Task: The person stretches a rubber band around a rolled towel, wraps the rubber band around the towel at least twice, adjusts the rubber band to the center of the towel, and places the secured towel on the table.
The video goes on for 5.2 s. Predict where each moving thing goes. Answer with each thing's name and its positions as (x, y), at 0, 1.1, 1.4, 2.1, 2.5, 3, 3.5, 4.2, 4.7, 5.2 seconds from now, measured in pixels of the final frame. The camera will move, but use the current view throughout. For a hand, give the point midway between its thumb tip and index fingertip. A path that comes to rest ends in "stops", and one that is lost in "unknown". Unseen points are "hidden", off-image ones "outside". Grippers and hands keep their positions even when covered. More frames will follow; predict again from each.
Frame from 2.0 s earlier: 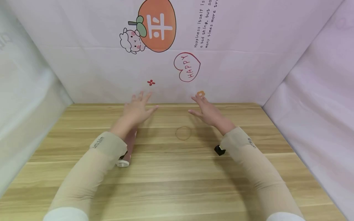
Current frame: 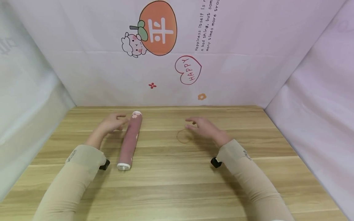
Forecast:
rolled pink towel: (131, 139) (131, 139) (131, 139) (132, 139) (132, 139) (133, 139) (132, 137) (134, 135) (136, 132) (136, 132)
left hand: (131, 117) (135, 131) (136, 137) (138, 138) (138, 138) (138, 135) (139, 133) (140, 129) (143, 128) (145, 128)
right hand: (189, 123) (192, 129) (192, 130) (192, 130) (193, 131) (193, 129) (192, 129) (192, 127) (191, 126) (190, 124)

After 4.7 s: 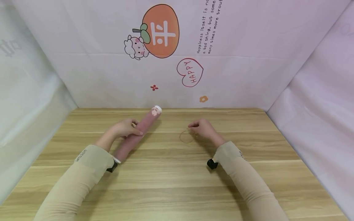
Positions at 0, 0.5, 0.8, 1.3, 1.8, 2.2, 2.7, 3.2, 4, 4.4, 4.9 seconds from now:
rolled pink towel: (138, 134) (138, 134) (140, 133) (141, 133) (145, 133) (148, 133) (149, 133) (149, 134) (149, 133) (150, 133) (153, 132)
thin tan rubber band: (186, 136) (185, 134) (185, 132) (183, 129) (180, 127) (181, 126) (181, 127) (180, 127) (178, 126) (176, 126) hidden
left hand: (144, 129) (146, 130) (149, 130) (150, 129) (153, 132) (156, 133) (157, 134) (157, 133) (158, 133) (159, 132) (163, 131)
right hand: (192, 128) (192, 126) (190, 124) (188, 121) (186, 120) (185, 119) (182, 119) (179, 118) (179, 119) (177, 120) (175, 120)

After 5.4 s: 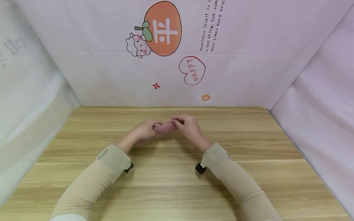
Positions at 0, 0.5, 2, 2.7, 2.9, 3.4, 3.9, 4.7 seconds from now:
rolled pink towel: (155, 131) (152, 129) (150, 129) (149, 129) (149, 129) (149, 126) (148, 124) (146, 121)
left hand: (165, 129) (162, 126) (163, 120) (165, 122) (164, 120) (163, 116) (161, 111) (157, 107)
right hand: (176, 120) (177, 120) (176, 122) (177, 123) (178, 124) (181, 124) (184, 122) (192, 123)

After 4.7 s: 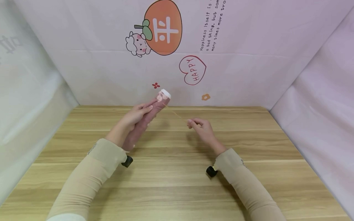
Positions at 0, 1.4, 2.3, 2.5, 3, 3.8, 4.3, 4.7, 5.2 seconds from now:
rolled pink towel: (146, 121) (154, 119) (157, 119) (157, 120) (158, 122) (154, 123) stops
thin tan rubber band: (174, 112) (176, 107) (177, 107) (178, 108) (178, 110) (176, 112) (176, 119) (179, 122) (179, 123)
left hand: (156, 107) (161, 99) (168, 105) (169, 108) (172, 114) (172, 114) (170, 120) (170, 123) (170, 124)
right hand: (192, 123) (206, 112) (195, 106) (194, 108) (195, 107) (192, 106) (184, 115) (181, 118) (178, 123)

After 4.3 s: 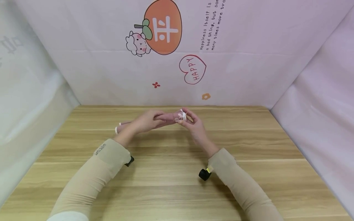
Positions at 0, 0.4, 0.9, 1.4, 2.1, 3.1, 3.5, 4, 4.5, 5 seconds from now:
left hand: (170, 119) (170, 122) (170, 123) (170, 123) (170, 123) (170, 114) (167, 114) (164, 110) (161, 109) (160, 108)
right hand: (185, 115) (181, 118) (179, 122) (177, 124) (177, 121) (184, 120) (182, 124) (183, 125) (187, 125) (191, 127)

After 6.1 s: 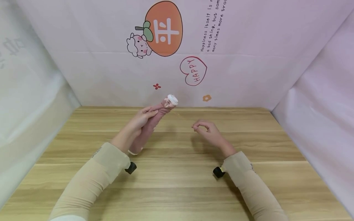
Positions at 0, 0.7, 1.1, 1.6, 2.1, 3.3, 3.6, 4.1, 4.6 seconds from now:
rolled pink towel: (151, 125) (153, 123) (155, 124) (158, 124) (160, 123) (162, 123) (164, 124) (165, 125) (161, 123)
thin tan rubber band: (176, 113) (177, 111) (178, 111) (179, 109) (179, 107) (180, 106) (183, 106) (185, 107) (182, 105)
left hand: (162, 110) (163, 108) (166, 109) (167, 108) (168, 107) (172, 109) stops
right hand: (197, 129) (203, 123) (204, 121) (208, 117) (206, 113) (199, 105) (201, 106) (203, 101) (194, 99)

